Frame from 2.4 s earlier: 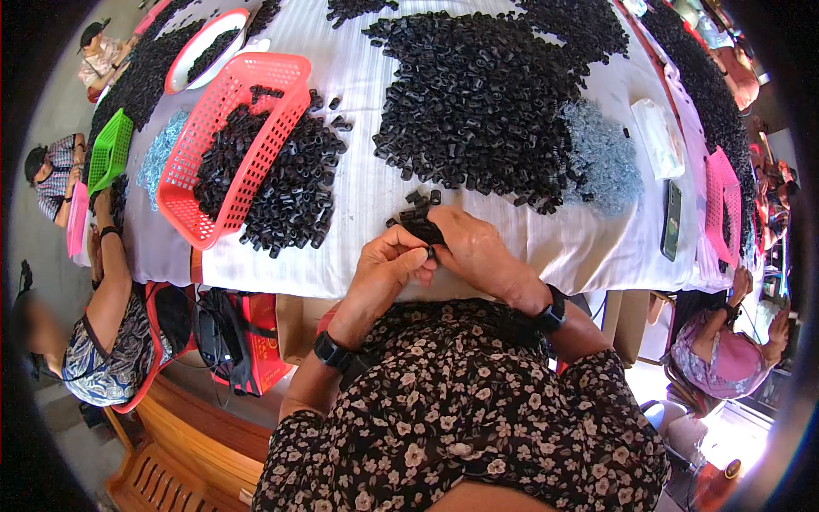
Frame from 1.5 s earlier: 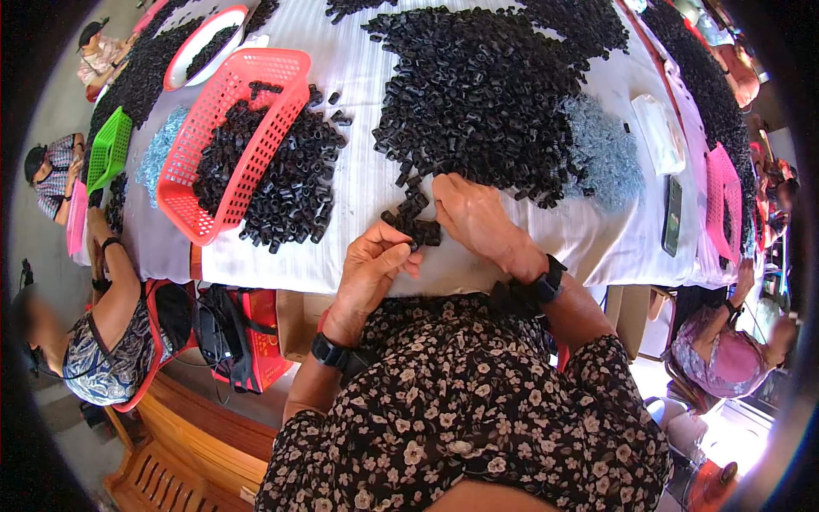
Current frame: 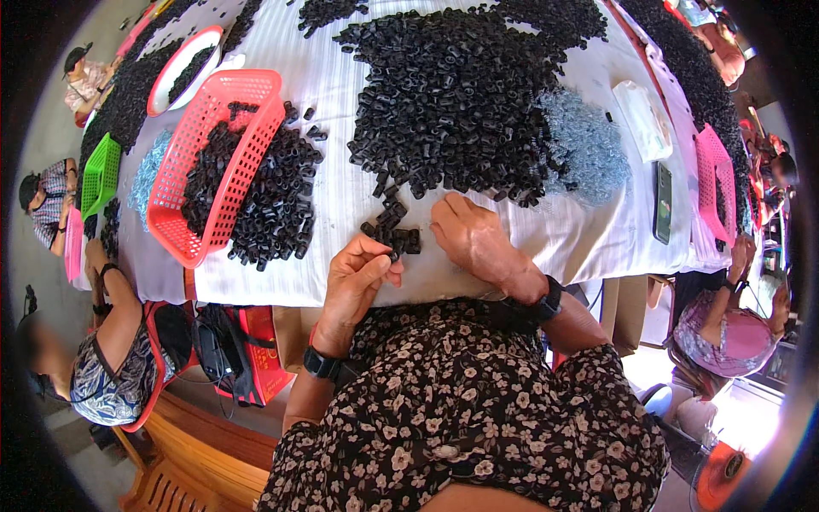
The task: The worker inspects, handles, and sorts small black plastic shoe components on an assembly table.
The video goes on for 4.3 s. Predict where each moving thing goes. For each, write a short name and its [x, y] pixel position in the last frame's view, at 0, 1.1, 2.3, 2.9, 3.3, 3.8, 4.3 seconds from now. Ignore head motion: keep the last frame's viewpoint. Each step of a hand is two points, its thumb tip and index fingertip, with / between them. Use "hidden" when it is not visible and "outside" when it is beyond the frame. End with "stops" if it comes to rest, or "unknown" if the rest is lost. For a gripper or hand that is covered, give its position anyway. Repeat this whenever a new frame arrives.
small black plastic component: [393, 256] [393, 256] [394, 255] [404, 250] [416, 251] hidden hidden
thin black plastic piece: hidden hidden [495, 185] [426, 242] [423, 246] hidden hidden
left hand: [383, 258]/[385, 251] [382, 258]/[384, 250] [383, 257]/[385, 250] [396, 254]/[396, 246] [409, 255]/[409, 248] [410, 255]/[408, 251] [407, 247]/[403, 256]
right hand: [443, 223]/[448, 222] [522, 200]/[521, 198] [499, 188]/[499, 183] [436, 244]/[431, 235] [434, 250]/[431, 244] [424, 268]/[423, 249] [413, 263]/[413, 247]

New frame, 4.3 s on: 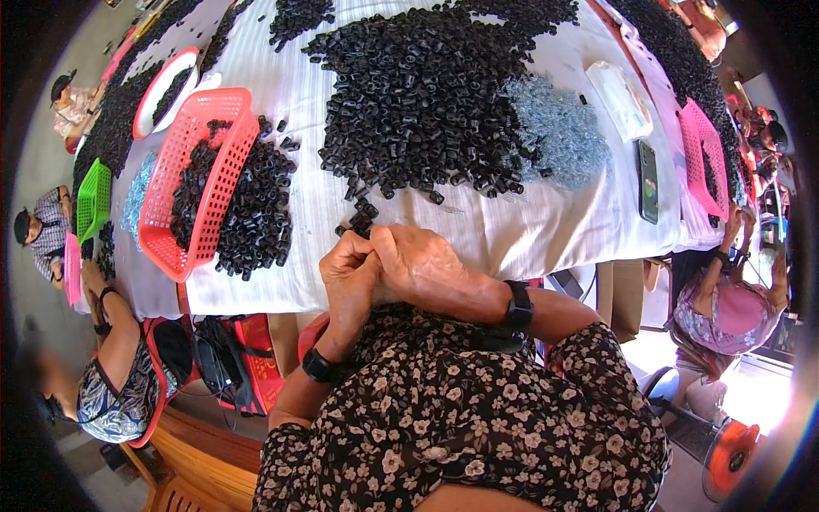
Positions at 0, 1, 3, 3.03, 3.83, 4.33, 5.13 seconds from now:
small black plastic component: hidden hidden [348, 212] [348, 217] [378, 239] [391, 273] [423, 260]
left hand: [383, 247]/[379, 256] [329, 222]/[331, 201] [339, 212]/[351, 196] [340, 217]/[353, 200] [374, 242]/[377, 231] [387, 272]/[388, 270] [419, 260]/[425, 259]
right hand: [390, 262]/[387, 246] [444, 233]/[446, 216] [465, 210]/[466, 201] [462, 209]/[462, 200] [395, 239]/[395, 235] [403, 274]/[405, 267] [412, 197]/[406, 188]

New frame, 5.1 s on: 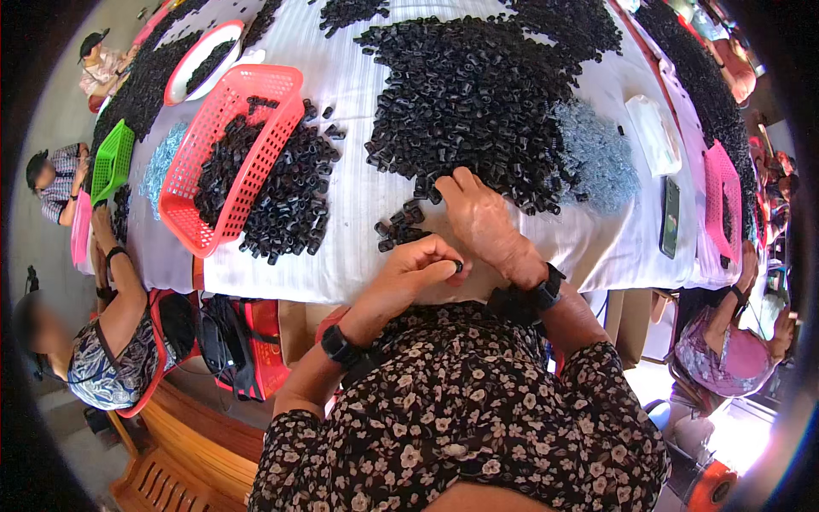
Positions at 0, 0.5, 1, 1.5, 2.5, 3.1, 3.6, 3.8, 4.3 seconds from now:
small black plastic component: [458, 266] [422, 246] [428, 260] [420, 249] [431, 252] [429, 250] [420, 242] [417, 239] [409, 232]
left hand: [455, 265]/[460, 266] [416, 247]/[425, 242] [423, 262]/[427, 257] [416, 252]/[419, 243] [425, 254]/[428, 249] [427, 253]/[427, 251] [429, 249]/[426, 254] [425, 245]/[424, 251] [401, 234]/[410, 221]
right hand: [453, 203]/[449, 193] [476, 209]/[474, 203] [453, 208]/[453, 205] [439, 242]/[433, 235] [447, 249]/[445, 244] [443, 250]/[439, 244] [420, 264]/[428, 243] [420, 260]/[423, 242] [544, 233]/[545, 228]

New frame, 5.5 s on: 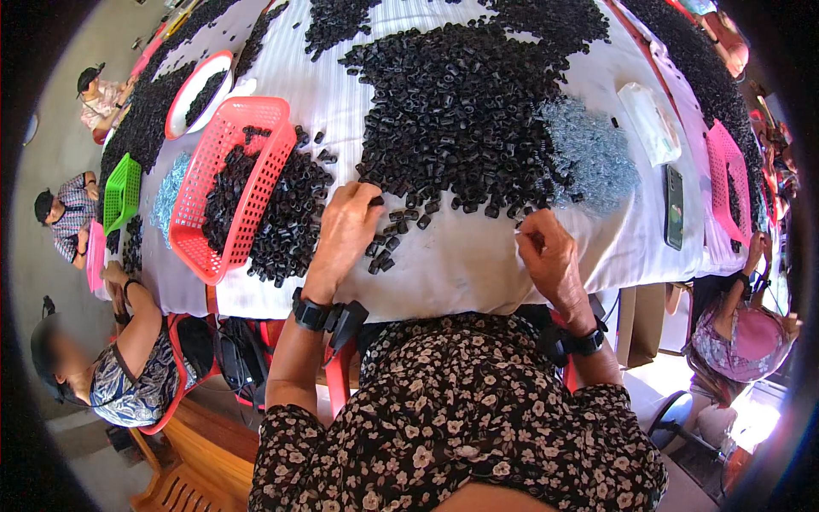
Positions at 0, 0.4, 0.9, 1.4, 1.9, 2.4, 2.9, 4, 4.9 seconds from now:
small black plastic component: [376, 201] [374, 204] [409, 246] [410, 248] [419, 251] [410, 248] [409, 249] [404, 250] [421, 296]
left hand: [378, 208]/[375, 199] [371, 210]/[375, 200] [405, 254]/[406, 239] [407, 256]/[408, 241] [419, 260]/[417, 247] [407, 255]/[404, 242] [409, 257]/[412, 243] [395, 248]/[396, 237] [418, 299]/[411, 288]
right hand: [526, 236]/[530, 232] [484, 243]/[476, 234] [431, 237]/[434, 238] [431, 242]/[434, 241] [437, 252]/[434, 241] [442, 249]/[440, 243] [439, 251]/[438, 241] [430, 259]/[429, 252] [429, 292]/[434, 292]

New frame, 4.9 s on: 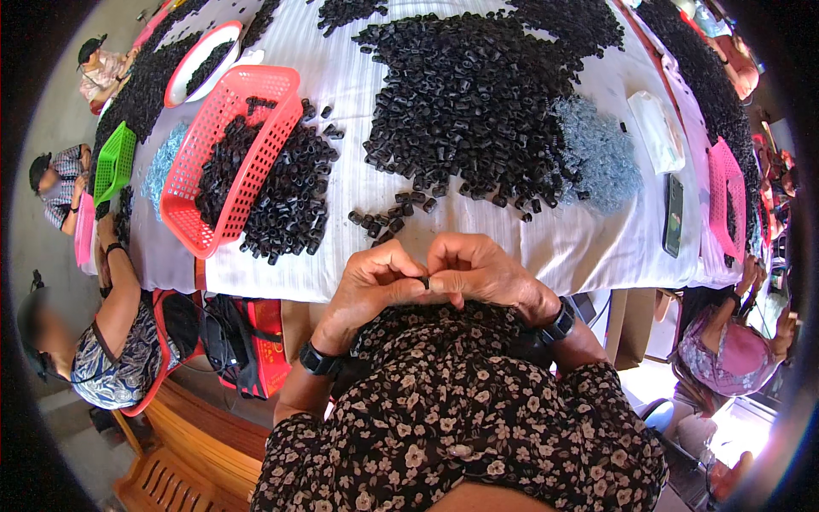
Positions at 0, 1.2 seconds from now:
small black plastic component: [424, 282] [441, 300]
left hand: [419, 285]/[413, 274] [434, 306]/[436, 299]
right hand: [432, 278]/[438, 279] [415, 213]/[404, 201]

